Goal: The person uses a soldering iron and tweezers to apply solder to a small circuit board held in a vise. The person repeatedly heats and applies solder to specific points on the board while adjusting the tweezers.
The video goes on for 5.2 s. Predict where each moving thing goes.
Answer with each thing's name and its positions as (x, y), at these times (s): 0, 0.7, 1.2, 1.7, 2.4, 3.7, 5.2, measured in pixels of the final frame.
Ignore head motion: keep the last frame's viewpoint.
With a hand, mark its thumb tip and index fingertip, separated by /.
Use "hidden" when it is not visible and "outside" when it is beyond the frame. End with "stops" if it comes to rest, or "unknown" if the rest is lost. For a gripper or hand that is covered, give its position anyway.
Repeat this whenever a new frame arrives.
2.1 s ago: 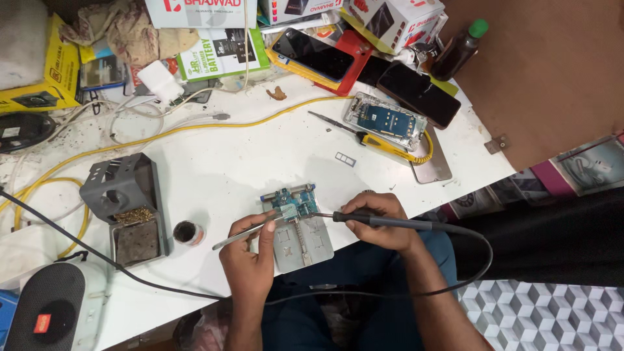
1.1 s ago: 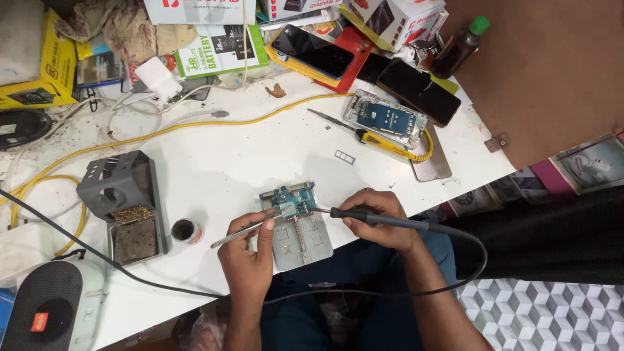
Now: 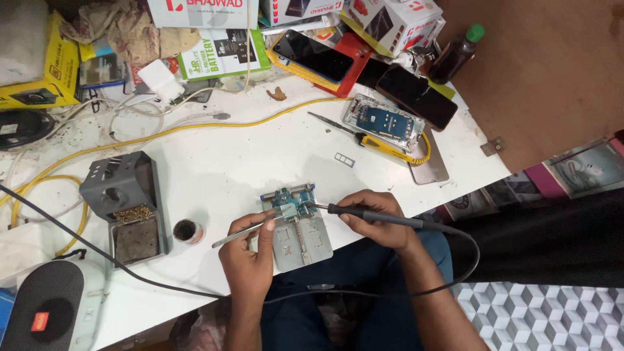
grey and black soldering iron: (373, 215) (380, 215) (377, 219) (372, 220) (371, 230) stops
left hand: (270, 221)/(264, 217) (266, 229)/(261, 221) (262, 231)/(259, 225) (265, 226)/(262, 222) (268, 221)/(264, 220) stops

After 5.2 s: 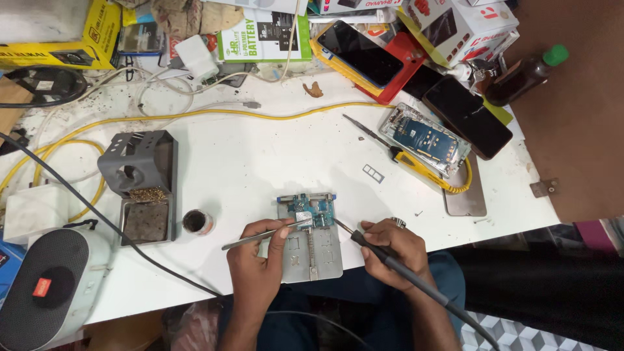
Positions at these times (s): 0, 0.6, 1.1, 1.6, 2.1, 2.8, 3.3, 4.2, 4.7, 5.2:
grey and black soldering iron: (394, 263) (392, 264) (391, 264) (390, 263) (384, 253) (398, 235) (409, 250) (417, 247) stops
metal tweezers: (264, 234) (264, 235) (263, 234) (262, 236) (254, 229) (252, 212) (261, 221) (253, 220) (247, 224) (252, 225)
left hand: (285, 229)/(280, 224) (286, 228)/(280, 222) (285, 228)/(279, 224) (285, 229)/(280, 226) (281, 225)/(275, 219) (272, 211)/(271, 208) (269, 218)/(268, 216) (266, 217)/(267, 216) (264, 222)/(265, 218) (270, 223)/(267, 218)
right hand: (363, 249)/(370, 239) (358, 248)/(368, 239) (361, 249)/(369, 240) (360, 246)/(370, 239) (362, 242)/(368, 231) (373, 224)/(377, 211) (376, 239)/(381, 222) (390, 232)/(385, 220) (401, 225)/(387, 216) (397, 225)/(387, 215)

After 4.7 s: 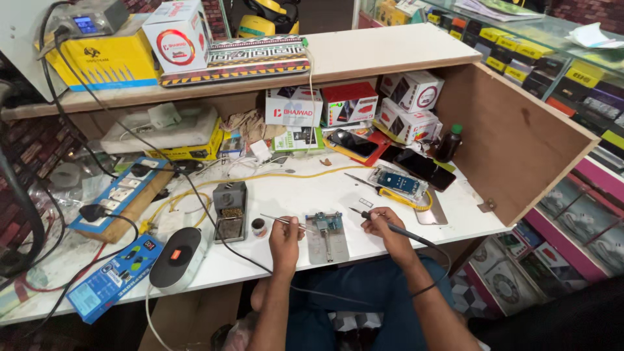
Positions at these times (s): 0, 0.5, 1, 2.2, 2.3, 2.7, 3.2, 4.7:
grey and black soldering iron: (388, 225) (388, 227) (387, 226) (386, 228) (385, 228) (384, 228) (384, 228) (376, 237)
metal tweezers: (286, 222) (288, 224) (284, 223) (285, 225) (286, 225) (285, 225) (284, 226) (299, 228)
left hand: (295, 219)/(296, 221) (299, 220)/(297, 222) (299, 221)/(297, 222) (296, 220)/(295, 225) (297, 221)/(295, 224) (299, 221)/(298, 224) (299, 222)/(298, 223) (317, 228)/(310, 225)
right hand: (374, 212)/(367, 213) (372, 213)/(367, 213) (371, 215)/(366, 213) (368, 218)/(365, 214) (368, 218)/(365, 214) (368, 219)/(365, 215) (368, 220)/(365, 215) (359, 235)/(356, 230)

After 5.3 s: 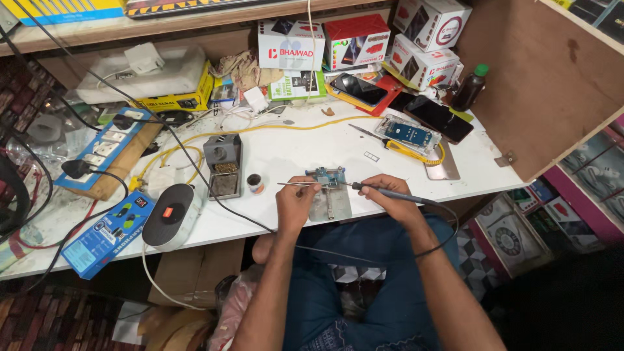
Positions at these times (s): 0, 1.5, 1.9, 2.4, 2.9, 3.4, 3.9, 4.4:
metal tweezers: (299, 183) (300, 185) (303, 185) (287, 181) (290, 182) (287, 183) (292, 188) (295, 192)
left hand: (319, 185)/(312, 180) (319, 184)/(314, 180) (320, 184)/(315, 180) (303, 180)/(299, 180) (299, 179)/(297, 181) (299, 181)/(297, 181) (305, 183)/(300, 184) (311, 188)/(308, 181)

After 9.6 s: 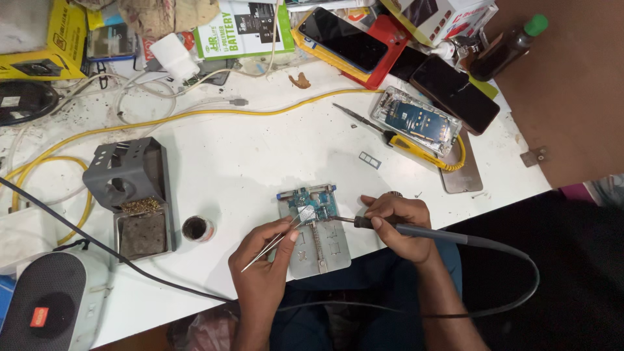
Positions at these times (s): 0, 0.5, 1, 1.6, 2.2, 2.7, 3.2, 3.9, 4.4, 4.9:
right hand: (372, 218)/(373, 222) (374, 219)/(374, 222) (374, 223)/(376, 228) (368, 227)/(369, 228) (364, 232)/(366, 230) (373, 218)/(372, 218) stops

